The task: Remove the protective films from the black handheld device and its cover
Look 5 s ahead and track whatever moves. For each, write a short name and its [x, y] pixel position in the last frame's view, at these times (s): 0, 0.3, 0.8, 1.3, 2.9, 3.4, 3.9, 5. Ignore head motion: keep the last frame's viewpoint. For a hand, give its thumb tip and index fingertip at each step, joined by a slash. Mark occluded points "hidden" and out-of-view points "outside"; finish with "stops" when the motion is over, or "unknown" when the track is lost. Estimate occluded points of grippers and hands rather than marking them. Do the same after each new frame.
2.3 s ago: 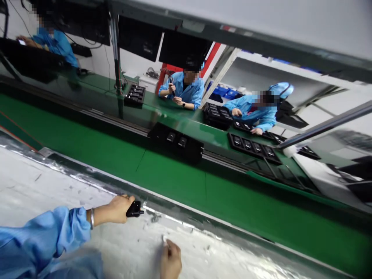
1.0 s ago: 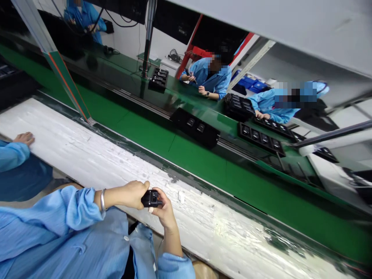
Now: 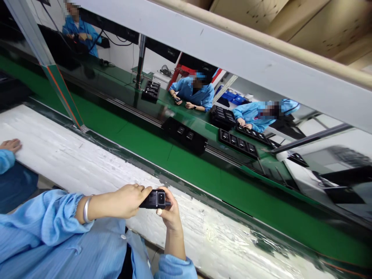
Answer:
black handheld device: [153, 199] [149, 204] [148, 215] [144, 221] [129, 216] [131, 215] [132, 215] [144, 234]
flat black back cover: [148, 200] [143, 205] [142, 217] [138, 225] [123, 220] [125, 218] [125, 219] [138, 240]
left hand: [136, 205]/[152, 191] [131, 210]/[148, 194] [128, 231]/[146, 208] [122, 237]/[147, 216] [109, 232]/[137, 206] [111, 228]/[133, 208] [110, 228]/[134, 207] [129, 263]/[148, 223]
right hand: [158, 211]/[160, 188] [153, 218]/[157, 192] [162, 226]/[158, 196] [166, 219]/[157, 199] [138, 219]/[144, 197] [142, 221]/[147, 198] [138, 223]/[145, 199] [170, 222]/[151, 204]

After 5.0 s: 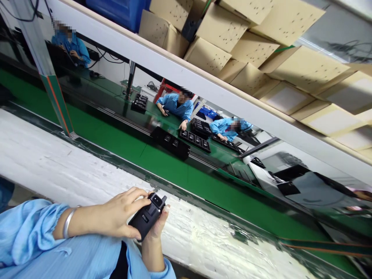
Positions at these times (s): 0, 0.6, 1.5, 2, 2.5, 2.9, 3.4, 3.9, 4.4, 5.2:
black handheld device: [148, 216] [136, 230] [131, 226] [132, 220] [144, 213] [149, 211] [158, 203] [163, 198] [143, 207] [137, 210]
flat black back cover: [144, 221] [131, 236] [128, 229] [128, 222] [128, 205] [127, 200] [128, 191] [125, 191] [125, 191] [137, 201]
left hand: [139, 237]/[153, 204] [136, 217]/[139, 218] [129, 213]/[133, 216] [131, 210]/[130, 202] [133, 197]/[134, 184] [131, 195]/[140, 180] [132, 185]/[137, 174] [130, 184]/[133, 174] [131, 185]/[135, 176] [143, 197]/[147, 188]

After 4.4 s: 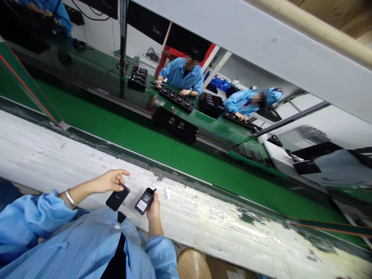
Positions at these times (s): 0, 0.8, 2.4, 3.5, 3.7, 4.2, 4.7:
flat black back cover: [118, 197] [129, 217] [119, 201] [89, 184] [89, 188] [86, 189] [91, 194]
small crumpled white wipe: [168, 193] [168, 193] [166, 184] [137, 168] [125, 172] [126, 168] [132, 177]
left hand: [125, 190]/[130, 176] [136, 213]/[142, 196] [130, 187]/[138, 181] [100, 169]/[111, 167] [99, 168]/[110, 166] [98, 174]/[109, 172] [103, 178]/[112, 175]
right hand: [157, 188]/[149, 192] [137, 226]/[135, 224] [168, 186]/[166, 186] [129, 179]/[121, 176] [110, 186]/[93, 186] [116, 179]/[102, 177] [123, 191]/[113, 191]

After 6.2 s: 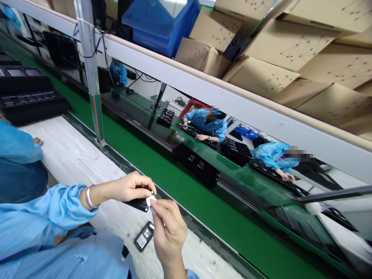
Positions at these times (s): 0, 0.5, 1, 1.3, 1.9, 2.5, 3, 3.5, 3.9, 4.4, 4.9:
flat black back cover: [138, 202] [139, 198] [139, 199] [139, 203] [141, 205] [145, 205] [143, 198] [142, 207] [139, 206] [140, 210] [141, 213]
small crumpled white wipe: [151, 201] [149, 200] [151, 199] [152, 203] [154, 207] [169, 205] [141, 224] [151, 215] [164, 217] [159, 206] [163, 206]
left hand: [152, 193]/[155, 194] [152, 190]/[155, 191] [153, 193]/[155, 194] [155, 195]/[156, 196] [157, 197]/[158, 199] [159, 198]/[160, 198] [157, 192]/[159, 193] [157, 198]/[159, 199] [154, 199]/[156, 200] [155, 203]/[155, 204] [155, 206]/[155, 207]
right hand: [157, 210]/[150, 201] [160, 212]/[156, 207] [157, 209]/[151, 206] [158, 211]/[152, 209] [160, 212]/[155, 210] [176, 209]/[174, 204] [157, 231]/[149, 226] [156, 227]/[148, 220] [169, 225]/[168, 221] [164, 212]/[160, 210] [169, 214]/[166, 212]

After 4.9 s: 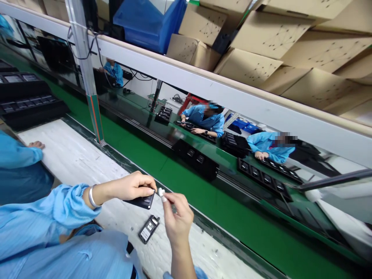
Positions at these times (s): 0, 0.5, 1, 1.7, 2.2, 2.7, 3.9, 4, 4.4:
flat black back cover: [141, 200] [140, 204] [140, 206] [146, 197] [143, 200] [144, 212] [140, 217] [142, 220] [141, 209]
small crumpled white wipe: [161, 193] [154, 197] [155, 200] [175, 198] [171, 202] [163, 204] [153, 248] [168, 225] [151, 242]
left hand: [153, 193]/[154, 195] [155, 197]/[154, 198] [156, 198]/[155, 199] [156, 189]/[156, 192] [155, 192]/[156, 194] [160, 206]/[162, 206] [153, 209]/[152, 210] [154, 213]/[152, 215] [151, 204]/[153, 204]
right hand: [167, 200]/[164, 198] [156, 207]/[155, 206] [157, 209]/[155, 210] [179, 199]/[179, 196] [176, 206]/[176, 204] [165, 217]/[163, 208] [160, 244]/[154, 239] [170, 233]/[166, 227] [159, 242]/[152, 237]

